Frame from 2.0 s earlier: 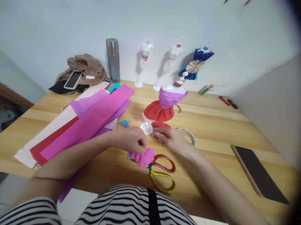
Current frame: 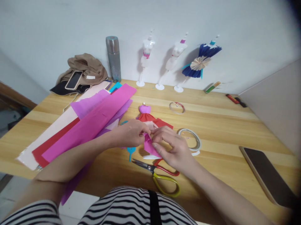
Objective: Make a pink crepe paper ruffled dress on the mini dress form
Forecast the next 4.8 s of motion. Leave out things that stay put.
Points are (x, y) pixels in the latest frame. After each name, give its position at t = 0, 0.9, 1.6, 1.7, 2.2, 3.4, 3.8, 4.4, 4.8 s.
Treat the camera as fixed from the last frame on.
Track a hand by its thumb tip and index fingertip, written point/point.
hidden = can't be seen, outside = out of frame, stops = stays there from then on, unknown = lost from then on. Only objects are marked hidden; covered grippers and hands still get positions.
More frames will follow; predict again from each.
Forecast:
pink crepe paper ruffle: (150, 144) (165, 145) (159, 127) (154, 130) (154, 135) (153, 142) (158, 139) (153, 144) (150, 136)
left hand: (142, 136)/(143, 142) (159, 141)/(161, 134) (150, 127)/(150, 132) (151, 127)/(149, 132) (151, 125)/(148, 132) (147, 134)/(142, 137) (147, 132)/(146, 135) (119, 160)/(110, 166) (167, 122)/(157, 129)
right hand: (153, 142)/(155, 148) (171, 135)/(172, 140) (178, 131)/(154, 130) (179, 133)/(153, 129) (166, 131)/(163, 119) (165, 133)/(163, 127) (174, 127)/(172, 122) (169, 129)/(169, 125) (160, 128)/(157, 112)

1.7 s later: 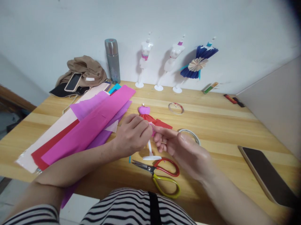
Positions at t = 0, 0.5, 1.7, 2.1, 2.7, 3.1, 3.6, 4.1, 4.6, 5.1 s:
pink crepe paper ruffle: (153, 131) (154, 136) (152, 142) (158, 140) (152, 144) (149, 137) (160, 130) (165, 118) (163, 122) (163, 119)
left hand: (150, 128)/(148, 132) (150, 126)/(147, 133) (146, 135)/(141, 138) (146, 133)/(145, 136) (118, 161)/(110, 168) (165, 123)/(156, 130) (168, 121)/(158, 125) (167, 112)/(157, 118) (164, 117)/(154, 122) (166, 111)/(157, 118)
right hand: (177, 134)/(153, 130) (165, 131)/(162, 119) (164, 134)/(162, 128) (173, 128)/(170, 123) (168, 129)/(168, 125) (159, 129)/(156, 113) (168, 120)/(168, 109) (184, 108)/(173, 118) (175, 110)/(176, 118) (176, 112)/(175, 122)

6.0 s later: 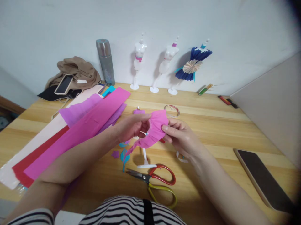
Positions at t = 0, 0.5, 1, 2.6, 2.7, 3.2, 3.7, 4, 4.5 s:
right hand: (161, 126)/(164, 134) (159, 127)/(163, 135) (161, 125)/(163, 133) (160, 123)/(163, 130) (160, 123)/(162, 131) (164, 120)/(167, 129) (163, 121)/(166, 131) (166, 118)/(168, 129) (160, 121)/(163, 125)

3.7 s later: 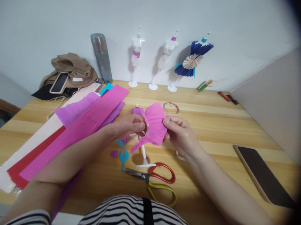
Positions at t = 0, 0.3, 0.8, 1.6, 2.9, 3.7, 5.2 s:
left hand: (150, 128)/(149, 133) (152, 128)/(146, 130) (151, 124)/(141, 126) (149, 121)/(143, 121) (151, 122)/(142, 122) (146, 120)/(147, 126) (148, 124)/(141, 128)
right hand: (162, 120)/(166, 130) (165, 116)/(168, 128) (159, 120)/(162, 123) (160, 122)/(162, 128) (155, 124)/(158, 132) (152, 127)/(154, 131) (161, 120)/(164, 130)

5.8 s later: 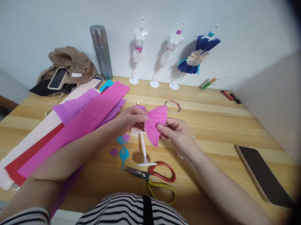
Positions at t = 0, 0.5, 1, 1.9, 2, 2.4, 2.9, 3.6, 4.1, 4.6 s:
pink crepe paper ruffle: (155, 123) (159, 122) (159, 122) (158, 125) (158, 125) (159, 125) (158, 122) (157, 120) (156, 119) (155, 116)
left hand: (150, 119)/(145, 124) (149, 119)/(151, 130) (147, 118)/(151, 135) (154, 124)/(147, 127) (153, 128)/(147, 127) (150, 127)/(144, 128) (153, 126)/(145, 127) (154, 125)/(145, 128) (154, 122)/(146, 125) (153, 118)/(145, 122)

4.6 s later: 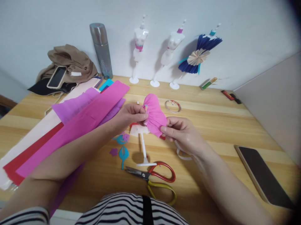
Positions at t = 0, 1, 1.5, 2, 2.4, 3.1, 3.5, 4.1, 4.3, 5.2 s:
pink crepe paper ruffle: (155, 116) (155, 113) (159, 142) (151, 153) (144, 160) (142, 161) (142, 156) (147, 137) (151, 139) (149, 163)
left hand: (153, 118)/(145, 122) (153, 113)/(145, 119) (141, 149)/(133, 148) (134, 152)/(131, 153) (136, 159)/(142, 154) (136, 166)/(144, 152) (133, 160)/(141, 144) (132, 140)/(124, 134) (137, 145)/(126, 141) (143, 163)/(134, 162)
right hand: (157, 128)/(164, 134) (155, 132)/(161, 138) (176, 114)/(159, 114) (162, 139)/(154, 132) (161, 147)/(160, 142) (160, 146)/(160, 141) (161, 142)/(162, 138) (164, 133)/(163, 131) (167, 135)/(164, 132) (163, 149)/(159, 146)

